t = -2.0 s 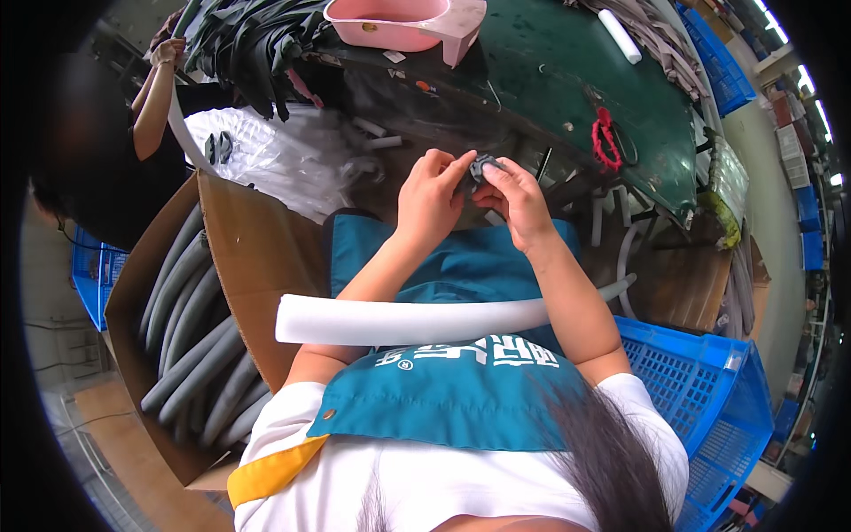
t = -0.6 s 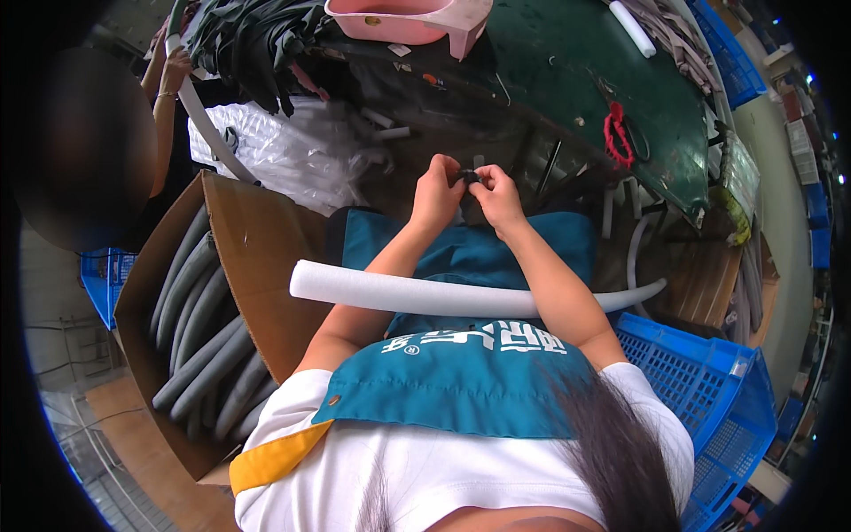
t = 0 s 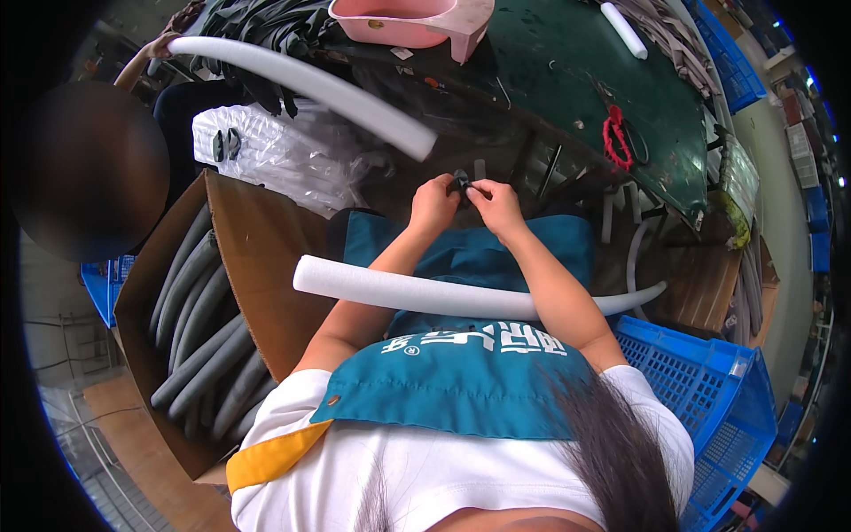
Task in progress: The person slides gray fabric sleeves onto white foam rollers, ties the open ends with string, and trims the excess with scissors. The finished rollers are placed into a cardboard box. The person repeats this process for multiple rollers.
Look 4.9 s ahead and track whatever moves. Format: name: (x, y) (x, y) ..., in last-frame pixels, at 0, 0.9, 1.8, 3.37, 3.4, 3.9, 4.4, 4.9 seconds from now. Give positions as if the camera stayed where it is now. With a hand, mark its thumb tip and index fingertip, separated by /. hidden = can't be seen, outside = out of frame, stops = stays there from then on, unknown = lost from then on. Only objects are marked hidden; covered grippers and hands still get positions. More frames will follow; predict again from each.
gray fabric sleeve: (460, 184) (468, 193) (487, 214) (421, 173) (426, 175) (449, 186) (441, 184) (426, 179)
white foam roller: (459, 298) (459, 298) (459, 298) (473, 299) (480, 292) (523, 248) (513, 253) (505, 252)
red-handled scissors: (617, 134) (617, 134) (612, 117) (348, 13) (348, 13) hidden hidden hidden
left hand: (455, 192)/(452, 184) (457, 198)/(447, 193) (480, 207)/(487, 196) (410, 168)/(403, 156) (414, 172)/(407, 161) (436, 185)/(436, 182) (435, 192)/(438, 188) (429, 186)/(433, 186)
right hand: (468, 193)/(469, 191) (477, 200)/(481, 195) (591, 152)/(604, 120) (433, 324)/(395, 270) (427, 317)/(391, 268) (464, 233)/(466, 195) (461, 218)/(459, 196) (446, 205)/(442, 196)

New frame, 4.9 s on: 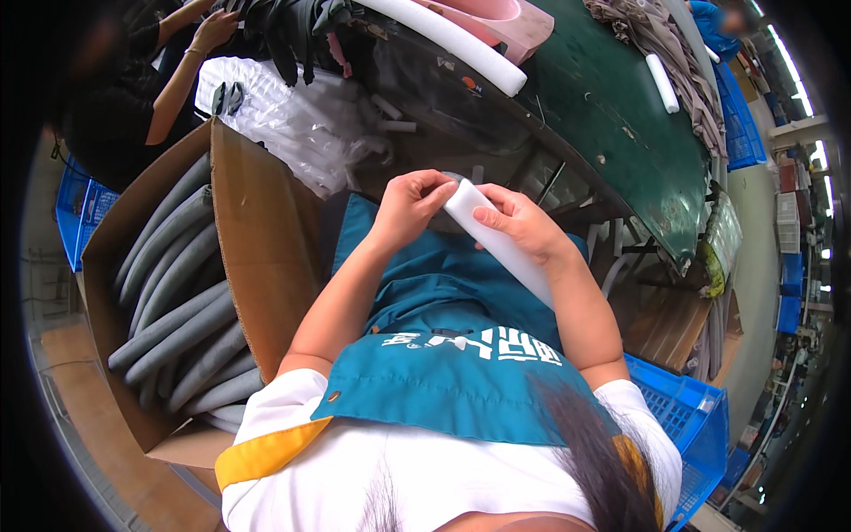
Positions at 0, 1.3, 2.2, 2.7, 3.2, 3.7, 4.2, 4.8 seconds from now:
gray fabric sleeve: (451, 178) (469, 193) (486, 169) (453, 168) (463, 157) (441, 152) (380, 149) (424, 196)
white foam roller: (529, 269) (509, 288) (514, 276) (503, 261) (508, 270) (504, 281) (485, 248) (480, 263)
left hand: (453, 187)/(455, 187) (473, 211)/(474, 206) (476, 205)/(478, 203) (489, 180)/(485, 180) (484, 175)/(499, 183) (467, 177)/(472, 185) (425, 161)/(429, 164) (464, 207)/(469, 214)
right hand: (474, 210)/(463, 199) (478, 205)/(493, 202) (495, 189)/(503, 182) (519, 203)/(522, 191) (489, 245)/(506, 229) (468, 235)/(476, 220) (477, 256)/(485, 258) (466, 257)/(468, 267)

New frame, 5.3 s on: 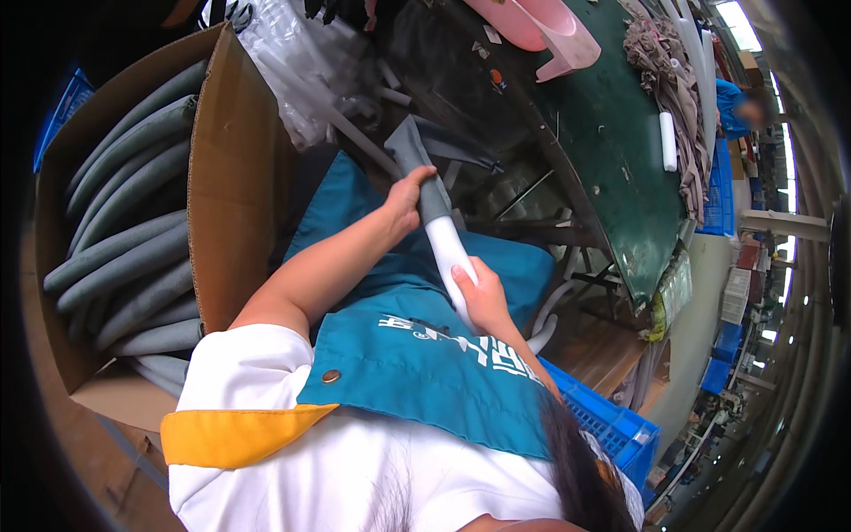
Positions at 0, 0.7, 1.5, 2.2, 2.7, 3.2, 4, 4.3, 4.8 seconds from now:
gray fabric sleeve: (415, 162) (435, 162) (420, 184) (421, 166) (423, 173) (424, 182) (451, 170) (477, 147) (480, 148)
white foam roller: (452, 259) (456, 261) (446, 272) (443, 276) (444, 280) (443, 287) (484, 300) (515, 303) (516, 322)
left hand: (436, 166)/(436, 176) (456, 184)/(457, 197) (412, 115)/(422, 132) (430, 157)/(438, 172) (432, 143)/(440, 156) (430, 144)/(439, 156) (464, 118)/(478, 135) (469, 47)/(505, 82) (466, 35)/(507, 70)
right hand: (454, 266)/(455, 265) (452, 243)/(447, 247) (444, 259)/(441, 256) (441, 264)/(441, 264) (442, 267)/(442, 259) (441, 272)/(443, 260) (457, 249)/(459, 208) (458, 261)/(462, 241) (485, 206)/(475, 157)

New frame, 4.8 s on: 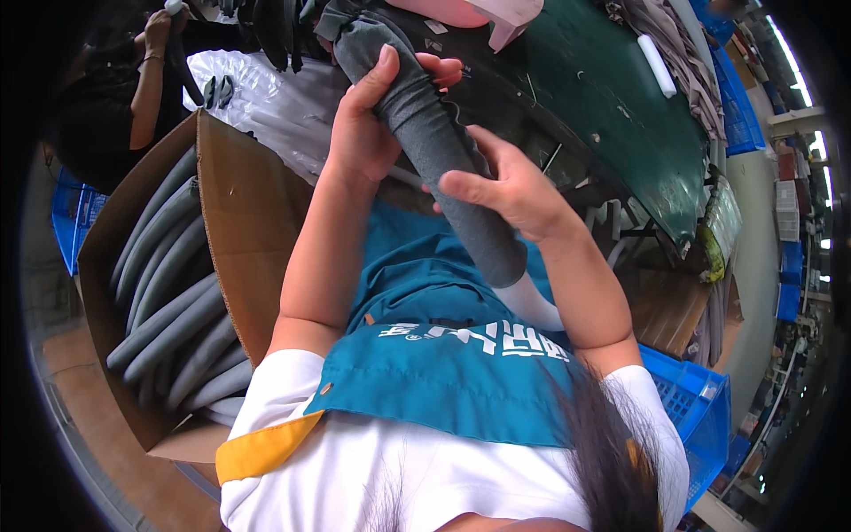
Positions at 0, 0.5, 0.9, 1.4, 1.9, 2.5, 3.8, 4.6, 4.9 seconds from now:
gray fabric sleeve: (432, 140) (442, 142) (437, 163) (501, 149) (503, 137) (510, 143) (489, 149) (625, 182) (633, 192)
white foam roller: (521, 295) (505, 289) (545, 295) (550, 225) (538, 223) (517, 211) (544, 221) (601, 251) (589, 246)
left hand: (374, 47)/(431, 59) (422, 78)/(438, 79) (422, 147)/(445, 104) (521, 153)/(506, 133) (524, 152)/(508, 121) (499, 150)/(496, 129) (515, 171)/(500, 137) (640, 208)/(635, 179) (627, 221)/(632, 184)
right hand: (447, 191)/(442, 148) (473, 260)/(476, 238) (508, 277)/(507, 251) (627, 173)/(649, 155) (536, 196)/(524, 148) (550, 229)/(537, 192) (530, 154)/(538, 138) (639, 183)/(647, 206) (656, 192)/(670, 220)

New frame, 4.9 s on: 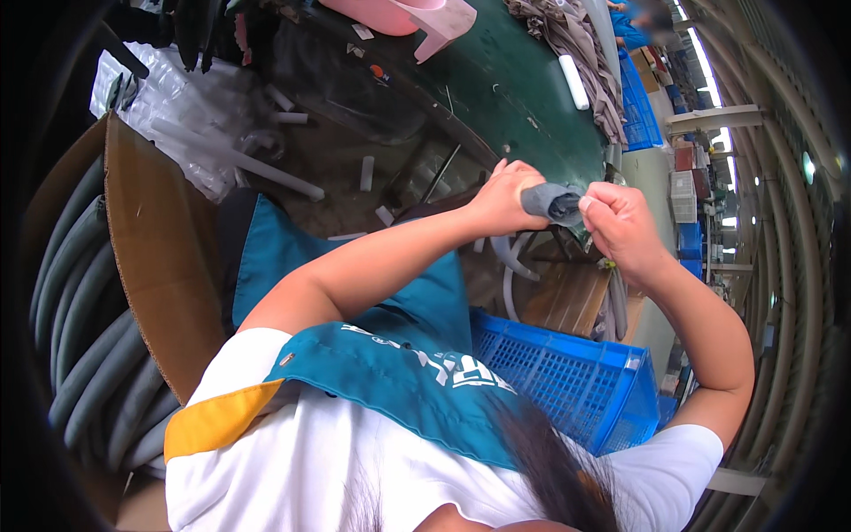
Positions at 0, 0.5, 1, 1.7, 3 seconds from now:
gray fabric sleeve: (552, 203) (526, 206) (535, 229) (406, 122) (310, 61)
white foam roller: (505, 253) (482, 257) (513, 270) (468, 268) (407, 245)
left hand: (541, 228)/(546, 195) (511, 230)/(522, 199) (544, 251)/(543, 225) (401, 70)/(409, 51) outside
right hand: (579, 206)/(593, 230) (543, 215)/(574, 248) (551, 237)/(572, 276) (414, 216)/(422, 172) (366, 206)/(363, 189)

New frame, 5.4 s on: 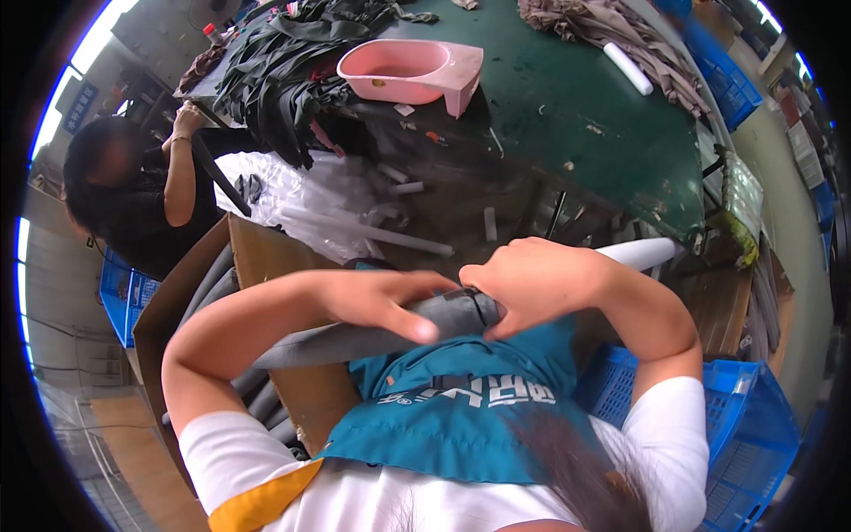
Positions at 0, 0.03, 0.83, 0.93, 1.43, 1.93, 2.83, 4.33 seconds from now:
gray fabric sleeve: (386, 335) (384, 343) (425, 328) (413, 321) (410, 339) (423, 352) (580, 9) (554, 247)
white foam roller: (532, 295) (537, 294) (521, 270) (513, 260) (512, 299) (574, 264) (548, 420) (606, 334)
left hand: (433, 327)/(446, 300) (464, 344)/(468, 325) (501, 276)/(501, 294) (491, 266)/(499, 290) (492, 292)/(516, 331) (535, 322)/(516, 324) (689, 162)/(678, 141) (503, 307)/(508, 269)
right hand: (499, 342)/(494, 301) (509, 350)/(503, 302) (527, 273)/(511, 227) (532, 279)/(517, 229) (510, 277)/(510, 267) (518, 270)/(531, 274) (730, 400)/(652, 438) (636, 234)/(632, 224)

